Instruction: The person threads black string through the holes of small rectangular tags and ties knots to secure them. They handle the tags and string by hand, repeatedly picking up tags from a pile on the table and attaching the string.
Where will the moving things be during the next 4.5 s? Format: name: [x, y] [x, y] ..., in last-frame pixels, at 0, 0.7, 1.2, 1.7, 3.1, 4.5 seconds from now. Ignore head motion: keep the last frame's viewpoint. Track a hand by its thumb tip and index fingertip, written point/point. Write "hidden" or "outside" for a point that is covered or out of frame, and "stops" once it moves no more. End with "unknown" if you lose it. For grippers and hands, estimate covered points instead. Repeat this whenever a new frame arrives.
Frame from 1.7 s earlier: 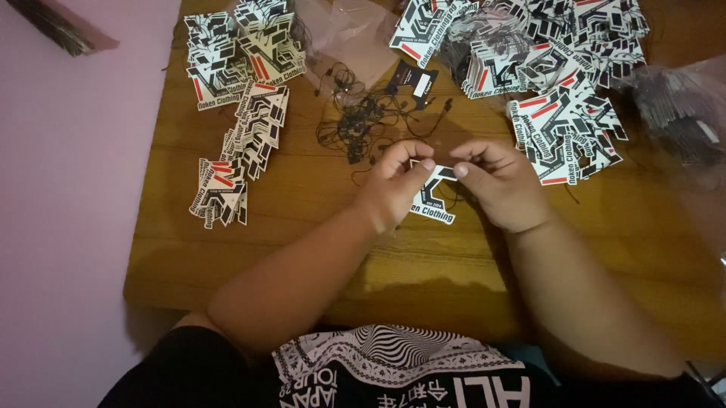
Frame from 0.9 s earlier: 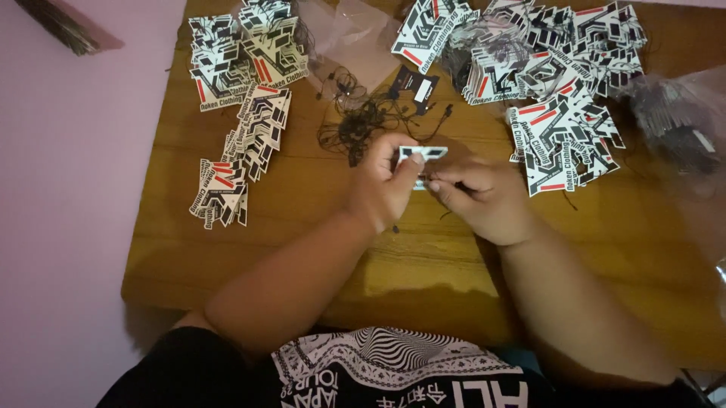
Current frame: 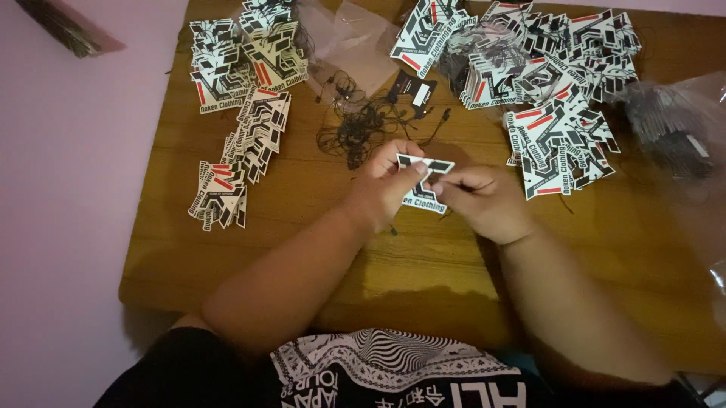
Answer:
die-cut clothing logo tag: [422, 184] [434, 215] [427, 187] [419, 197] [458, 163] [576, 144]
left hand: [422, 172]/[422, 162] [437, 199]/[434, 188] [425, 173]/[414, 160] [428, 184]/[418, 162] [423, 186]/[422, 149] [430, 210]/[424, 167]
right hand: [435, 188]/[434, 187] [452, 175]/[455, 180] [432, 196]/[433, 190] [436, 191]/[432, 191] [493, 152]/[494, 148] [433, 118]/[434, 109]

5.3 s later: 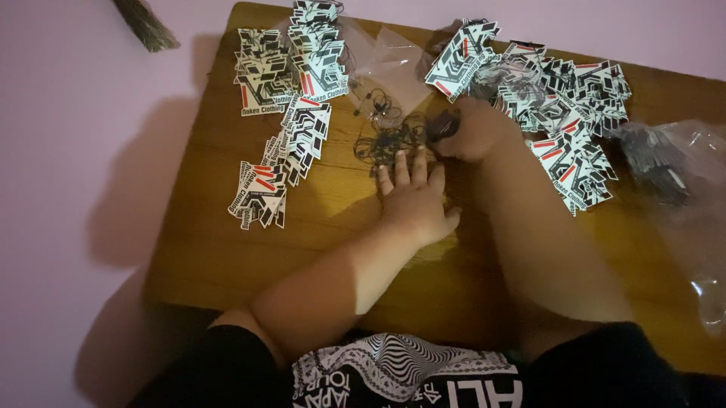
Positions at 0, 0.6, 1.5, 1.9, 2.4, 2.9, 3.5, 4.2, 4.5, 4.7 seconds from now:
die-cut logo tag with black back: [442, 124] [484, 150] [449, 157] [482, 194] [469, 179] [484, 200] [483, 201] [482, 218] stops
black string: hidden hidden [471, 206] [475, 221] [478, 215] hidden hidden hidden hidden hidden
left hand: [458, 210]/[436, 166] [485, 212]/[472, 152] [442, 162]/[448, 156] [478, 191]/[477, 203] [466, 182]/[452, 200] [481, 199]/[461, 211] [488, 197]/[476, 215] [479, 210]/[465, 222] stops
right hand: [443, 143]/[450, 121] [507, 164]/[505, 153] [472, 200]/[478, 200] [489, 187]/[490, 182] [542, 165]/[548, 163] [551, 163]/[551, 161] [497, 187]/[496, 181] [487, 208]/[485, 204] stops

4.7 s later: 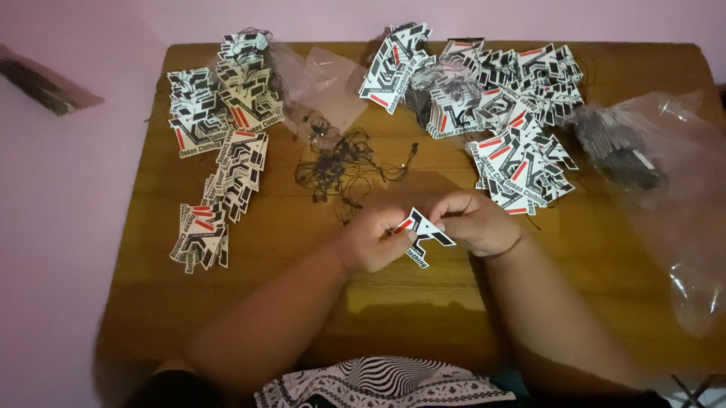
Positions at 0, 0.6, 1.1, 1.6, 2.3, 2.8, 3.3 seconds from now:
die-cut logo tag with black back: [421, 235] [423, 233] [416, 237] [416, 244] [414, 235] [407, 221] [402, 219]
left hand: [414, 230]/[397, 244] [416, 228]/[395, 241] [417, 232]/[397, 244] [420, 241]/[409, 248] [417, 227]/[409, 238] [408, 220]/[410, 221] [405, 214]/[410, 217]
right hand: [430, 227]/[428, 221] [434, 229]/[432, 223] [432, 237]/[430, 229] [422, 242]/[423, 234] [420, 224]/[419, 219] [418, 224]/[415, 208] [415, 218]/[414, 205]

